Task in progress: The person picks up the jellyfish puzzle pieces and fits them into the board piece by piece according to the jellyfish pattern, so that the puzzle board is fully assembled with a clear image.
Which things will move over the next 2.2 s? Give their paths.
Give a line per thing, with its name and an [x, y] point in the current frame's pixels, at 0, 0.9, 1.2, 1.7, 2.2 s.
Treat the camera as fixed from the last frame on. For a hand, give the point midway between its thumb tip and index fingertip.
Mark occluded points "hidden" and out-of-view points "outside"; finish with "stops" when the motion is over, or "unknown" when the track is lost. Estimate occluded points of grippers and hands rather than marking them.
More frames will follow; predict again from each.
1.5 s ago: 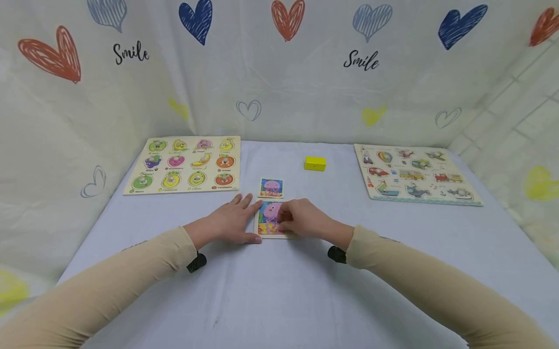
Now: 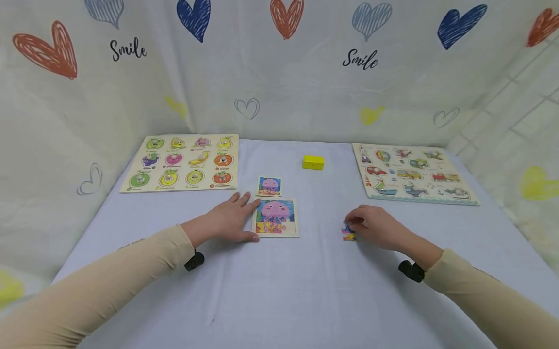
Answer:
blue and yellow jellyfish corner puzzle piece: [348, 234] [310, 230] [292, 227] stops
right hand: [356, 227] [320, 225] [301, 220] [297, 223] [297, 223]

